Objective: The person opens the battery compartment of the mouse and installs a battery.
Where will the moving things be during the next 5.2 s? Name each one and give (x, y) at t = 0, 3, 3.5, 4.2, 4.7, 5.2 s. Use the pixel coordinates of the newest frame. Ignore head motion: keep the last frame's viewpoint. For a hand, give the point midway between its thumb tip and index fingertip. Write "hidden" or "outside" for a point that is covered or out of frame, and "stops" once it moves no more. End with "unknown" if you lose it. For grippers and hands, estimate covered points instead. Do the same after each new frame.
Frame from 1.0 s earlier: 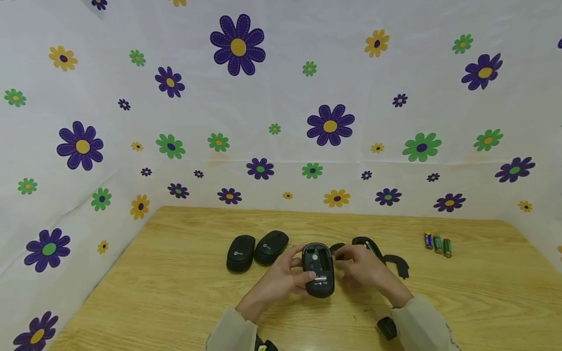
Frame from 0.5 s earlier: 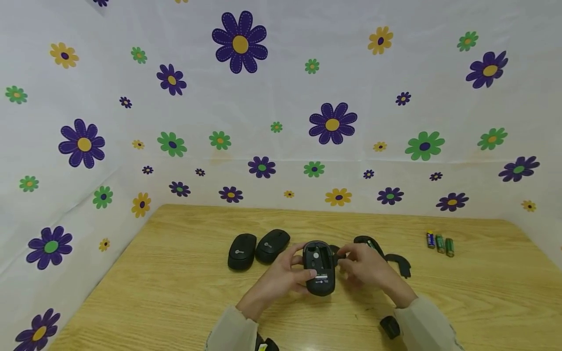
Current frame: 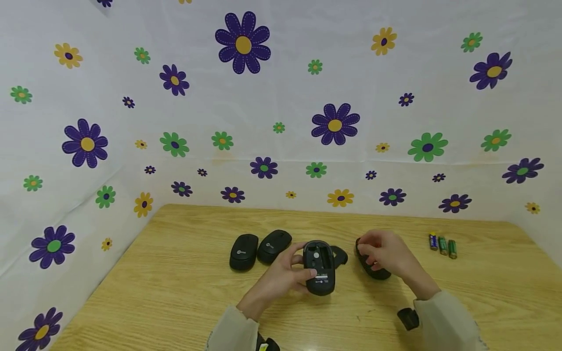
blue and yellow battery: (433, 242) (433, 242) (430, 241) (427, 241) (422, 240) (417, 239)
right hand: (357, 245) (433, 228) unknown

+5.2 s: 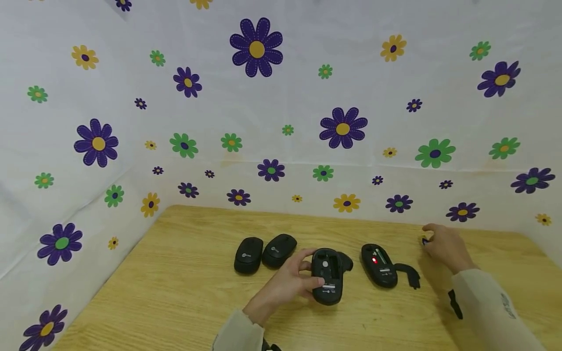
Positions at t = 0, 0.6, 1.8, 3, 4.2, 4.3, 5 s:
blue and yellow battery: (425, 241) (420, 241) (406, 243) (378, 249) (353, 255) (352, 255) (343, 261)
right hand: (424, 237) (419, 234) (404, 235) (373, 241) (350, 247) (349, 247) (341, 250)

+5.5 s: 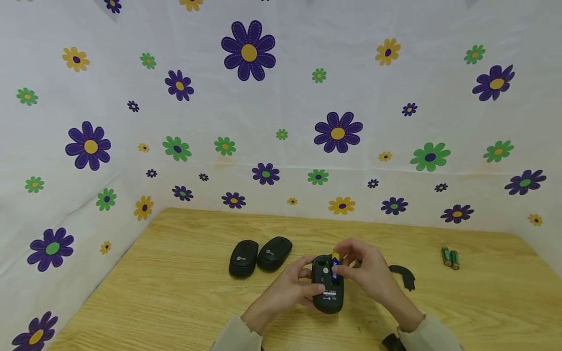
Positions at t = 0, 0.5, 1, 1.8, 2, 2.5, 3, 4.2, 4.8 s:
black wireless mouse: (328, 284) (326, 281) (331, 283) (335, 287) (335, 288) (334, 289) (330, 285) (318, 257) (320, 262)
blue and yellow battery: (335, 266) (333, 269) (337, 274) (341, 279) (342, 280) (341, 282) (337, 278) (323, 250) (326, 255)
left hand: (323, 267) (322, 266) (326, 266) (330, 270) (330, 271) (329, 271) (327, 268) (311, 246) (314, 254)

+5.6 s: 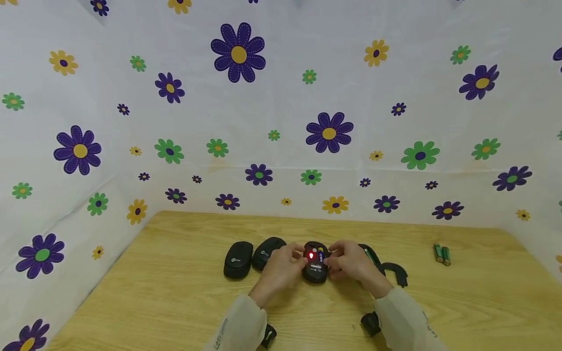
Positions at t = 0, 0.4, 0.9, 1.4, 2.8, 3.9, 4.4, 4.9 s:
left hand: (308, 253) (301, 247) (287, 240) (279, 236) (269, 241) (271, 258) (269, 254) (269, 250)
right hand: (327, 254) (328, 249) (320, 246) (305, 243) (277, 251) stops

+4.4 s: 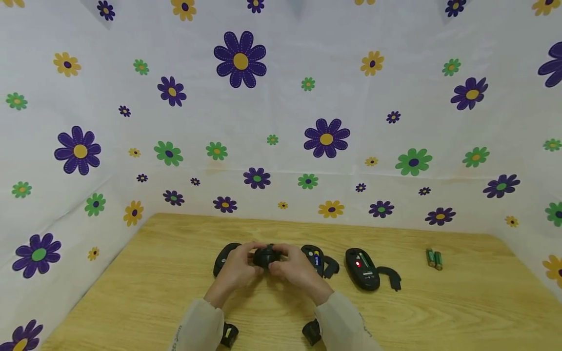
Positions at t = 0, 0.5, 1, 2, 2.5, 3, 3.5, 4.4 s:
black wireless mouse: (267, 255) (267, 252) (266, 250) (271, 258) (272, 265) (276, 273) (277, 275) (278, 277)
black battery cover: hidden hidden hidden (274, 242) (275, 249) (279, 255) stops
left hand: (266, 256) (266, 252) (266, 246) (271, 243) (272, 252) (278, 259) stops

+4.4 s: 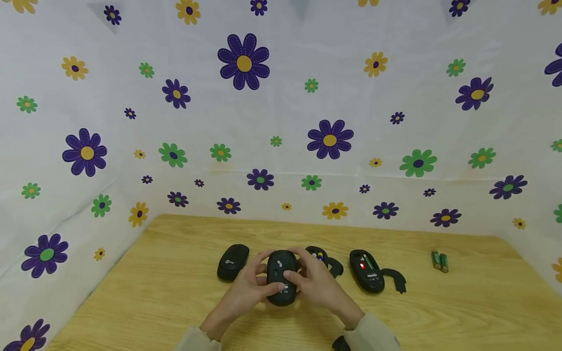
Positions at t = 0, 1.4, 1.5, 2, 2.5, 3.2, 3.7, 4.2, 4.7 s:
black wireless mouse: (282, 278) (282, 281) (281, 282) (281, 282) (273, 280) (268, 280) (268, 282) (270, 281) (275, 282)
black battery cover: (285, 258) (285, 258) (284, 257) (289, 244) (291, 238) (283, 257) (285, 261) (288, 267) (288, 267)
left hand: (283, 264) (281, 266) (282, 266) (282, 268) (274, 267) (270, 266) (269, 267) (272, 267) (275, 268)
right hand: (284, 259) (286, 253) (287, 253) (293, 242) (297, 234) (285, 254) (290, 255) (294, 249) (320, 242)

